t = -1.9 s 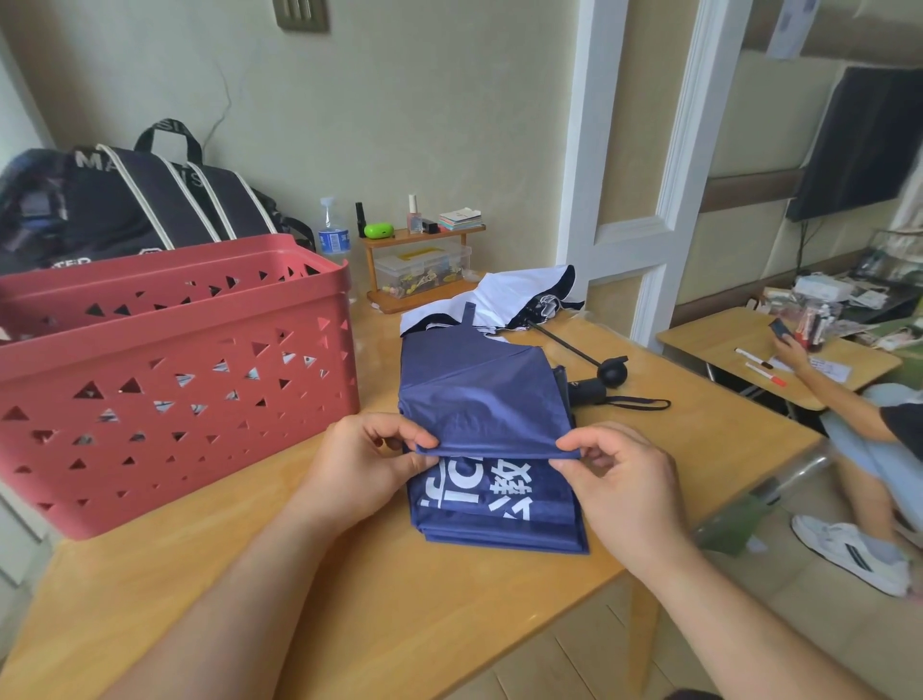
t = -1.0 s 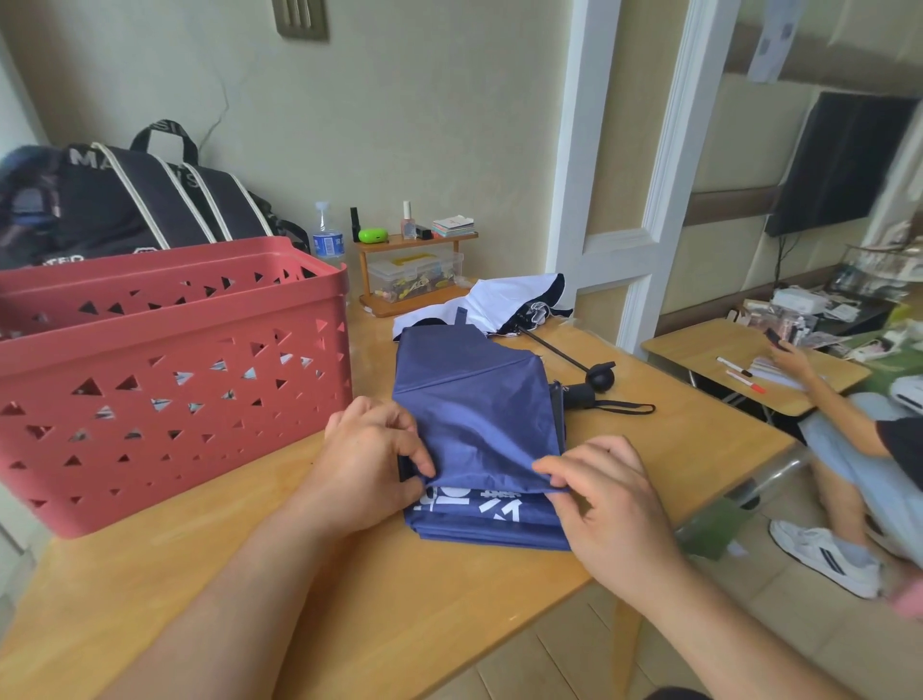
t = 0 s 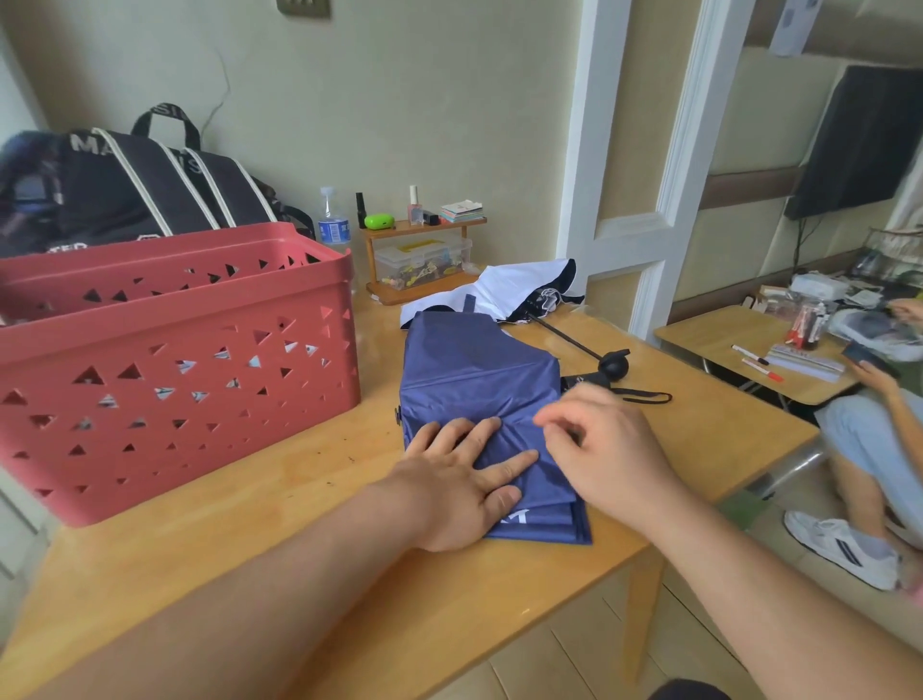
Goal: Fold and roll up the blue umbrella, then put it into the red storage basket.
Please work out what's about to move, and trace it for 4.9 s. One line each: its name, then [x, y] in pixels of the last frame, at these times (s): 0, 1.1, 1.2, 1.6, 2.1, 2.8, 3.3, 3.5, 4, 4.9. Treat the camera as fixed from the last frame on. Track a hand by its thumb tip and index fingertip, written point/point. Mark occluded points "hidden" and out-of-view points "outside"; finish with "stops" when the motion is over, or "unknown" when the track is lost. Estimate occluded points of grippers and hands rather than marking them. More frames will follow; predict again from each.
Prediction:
left hand: [520, 483]/[535, 447] [501, 496]/[496, 446] [501, 495]/[473, 437] [498, 497]/[470, 434] [511, 425]/[515, 396] [495, 463]/[494, 418] [438, 391]/[444, 389] [425, 352]/[416, 340] [436, 328]/[431, 342] [441, 397]/[441, 396]
right hand: [550, 424]/[534, 425] [504, 445]/[522, 421] [506, 447]/[522, 421] [491, 473]/[498, 422] [497, 484]/[509, 421] [502, 444]/[506, 416] [509, 490]/[520, 426] [509, 490]/[520, 426] [509, 491]/[521, 425] [554, 420]/[560, 384]

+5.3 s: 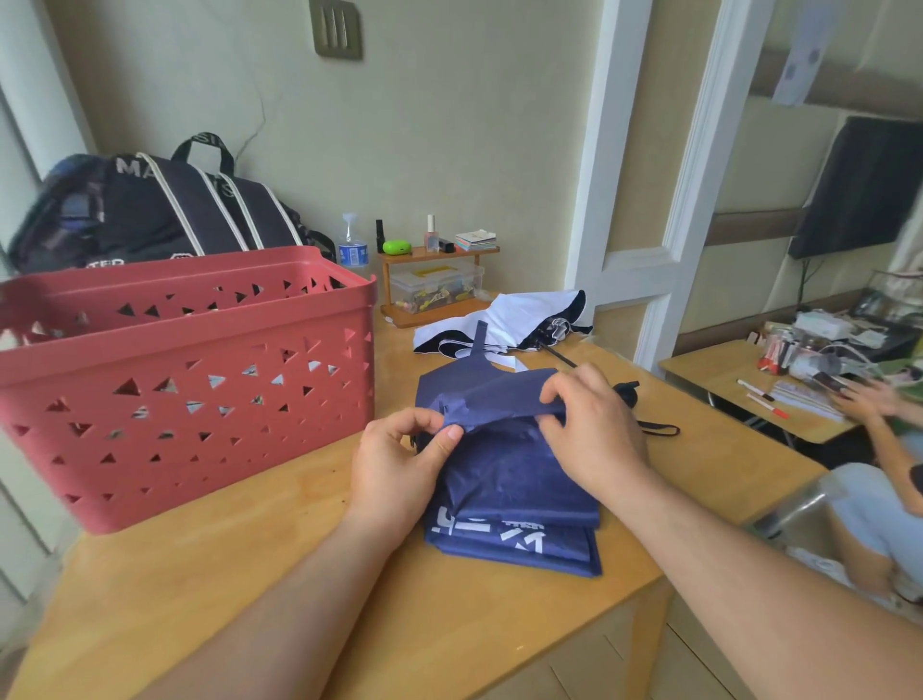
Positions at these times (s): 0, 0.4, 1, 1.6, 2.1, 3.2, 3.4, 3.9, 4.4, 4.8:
left hand: [456, 427]/[445, 428] [464, 420]/[457, 440] [451, 418]/[443, 439] [454, 466]/[461, 437] [451, 481]/[466, 441] [480, 450]/[488, 447] [507, 449]/[520, 423] [518, 493]/[535, 458] [507, 512]/[505, 467] [499, 509]/[499, 462]
right hand: [542, 417]/[546, 400] [576, 407]/[559, 405] [558, 418]/[558, 396] [575, 467]/[569, 457] [569, 498]/[568, 499] [556, 512]/[552, 524] [557, 519]/[555, 529] [546, 451]/[562, 483] [538, 479]/[530, 454] [540, 473]/[522, 450]

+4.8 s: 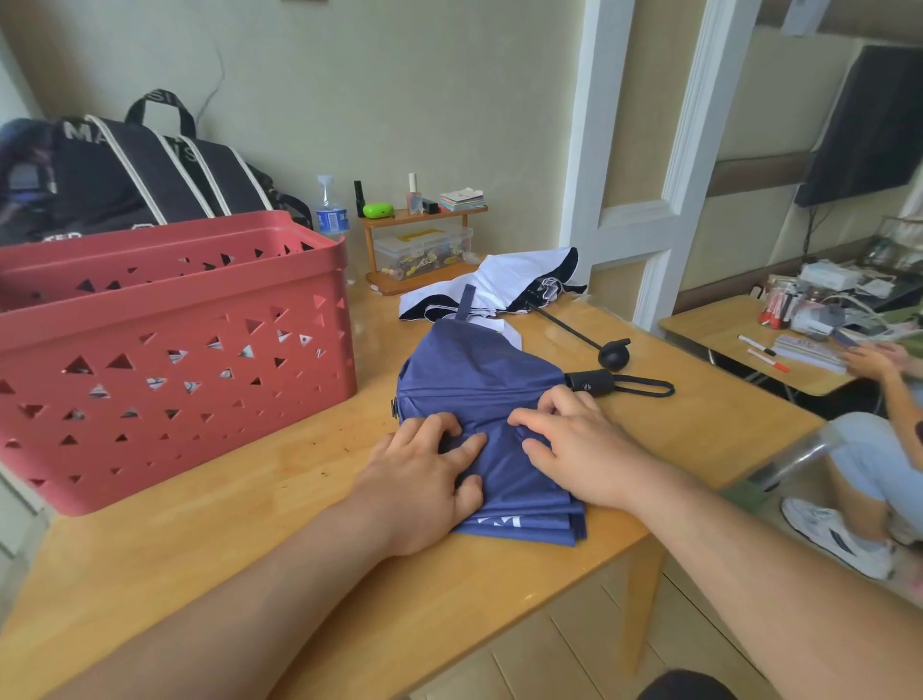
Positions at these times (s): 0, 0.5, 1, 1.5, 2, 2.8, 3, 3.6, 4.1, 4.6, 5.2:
blue folding umbrella: [485, 424] [483, 425] [484, 423] [484, 427] [481, 427] [488, 417] [493, 434] stops
left hand: [479, 475]/[483, 427] [492, 490]/[465, 426] [504, 443]/[501, 404] [460, 478]/[456, 420] [457, 476]/[457, 427] [451, 347]/[430, 319] [447, 401]/[431, 389] [453, 396]/[445, 402] [437, 398]/[434, 386] [432, 400]/[427, 385] [451, 469]/[456, 441]
right hand: [525, 437]/[507, 415] [488, 467]/[497, 418] [495, 471]/[499, 422] [515, 470]/[518, 433] [501, 483]/[501, 427] [498, 481]/[493, 429] [500, 480]/[496, 427] [564, 420]/[593, 406] [554, 423]/[556, 386] [559, 440]/[561, 397] [567, 469]/[569, 468]

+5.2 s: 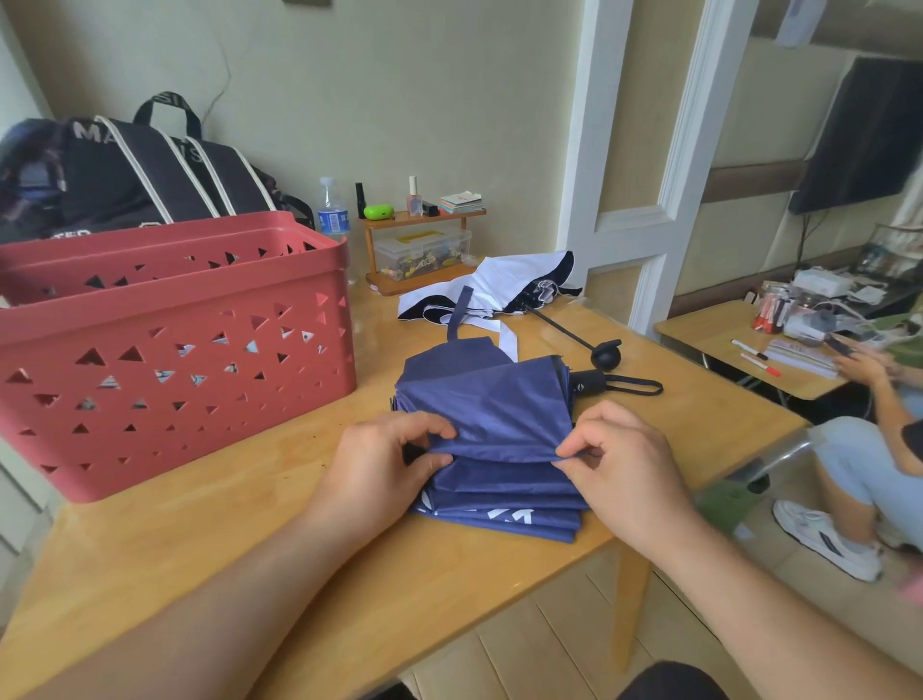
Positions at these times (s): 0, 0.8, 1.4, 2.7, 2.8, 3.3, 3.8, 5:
left hand: [447, 462]/[452, 435] [477, 429]/[491, 418] [481, 469]/[488, 430] [460, 478]/[467, 425] [462, 479]/[469, 427] [451, 457]/[451, 452] [428, 335]/[394, 330] [445, 406]/[446, 363]
right hand: [558, 464]/[559, 461] [515, 495]/[564, 476] [538, 419]/[517, 424] [503, 474]/[521, 422] [502, 447]/[520, 429] [500, 475]/[499, 426] stops

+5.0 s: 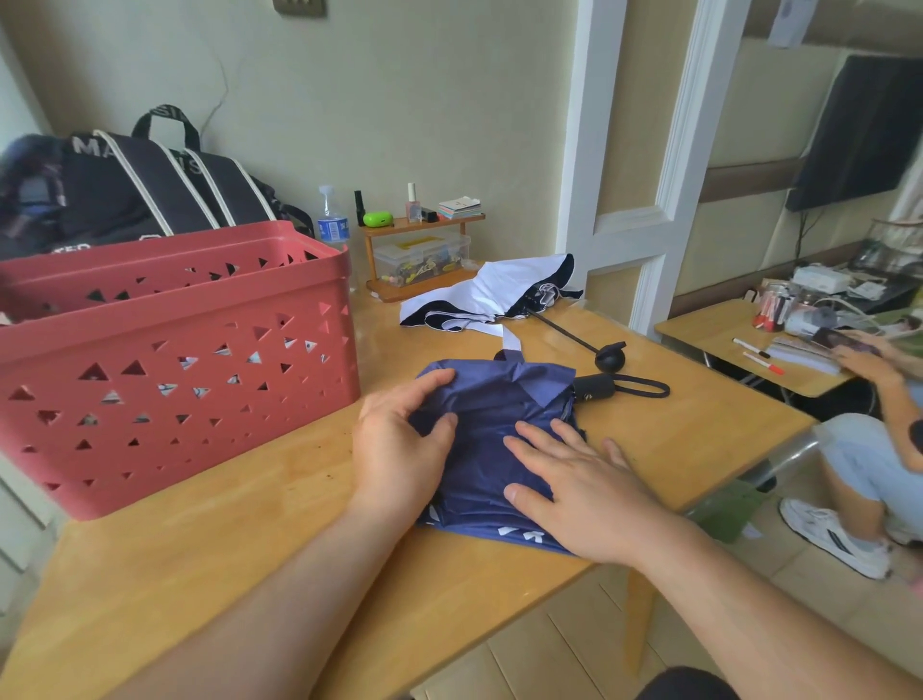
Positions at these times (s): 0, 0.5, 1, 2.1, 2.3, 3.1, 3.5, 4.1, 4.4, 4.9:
left hand: [451, 413]/[451, 369] [465, 451]/[436, 366] [459, 430]/[445, 379] [447, 486]/[456, 475] [448, 483]/[452, 486] [507, 504]/[514, 469] [438, 482]/[463, 486] [543, 659]/[517, 484] [516, 541]/[492, 494] [491, 476]/[499, 441]
right hand: [508, 479]/[506, 429] [516, 467]/[507, 440] [541, 360]/[541, 362] [550, 486]/[546, 481] [547, 493]/[546, 494] [567, 474]/[528, 445] [576, 513]/[533, 561] [540, 469]/[531, 466] [512, 498]/[517, 496] [519, 482]/[522, 482]

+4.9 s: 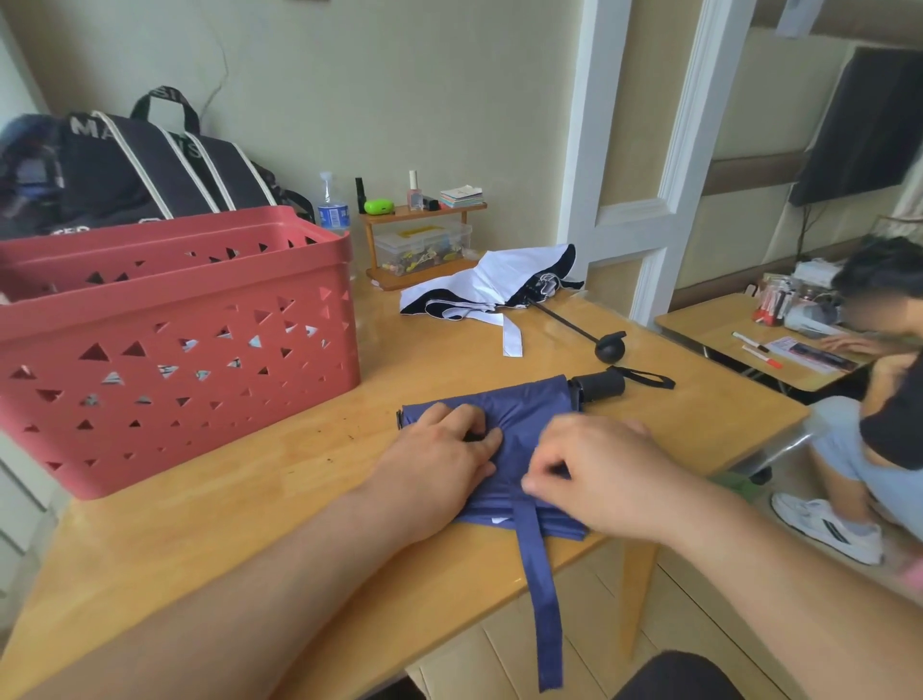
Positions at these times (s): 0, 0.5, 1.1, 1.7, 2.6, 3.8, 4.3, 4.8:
blue folding umbrella: [498, 442] [497, 447] [505, 447] [504, 451] [495, 421] [457, 355] [470, 367] [459, 395]
left hand: [490, 461]/[498, 428] [460, 495]/[468, 486] [499, 441]/[470, 399] [503, 445]/[435, 426] [462, 422]/[407, 381] [403, 371]/[341, 335] [390, 383]/[330, 332] [380, 420]/[330, 351]
right hand: [517, 467]/[520, 467] [546, 458]/[530, 441] [551, 463]/[529, 440] [501, 432]/[498, 387] [574, 392]/[593, 368] [511, 365]/[519, 286] [616, 333]/[566, 292] [584, 353]/[553, 306]

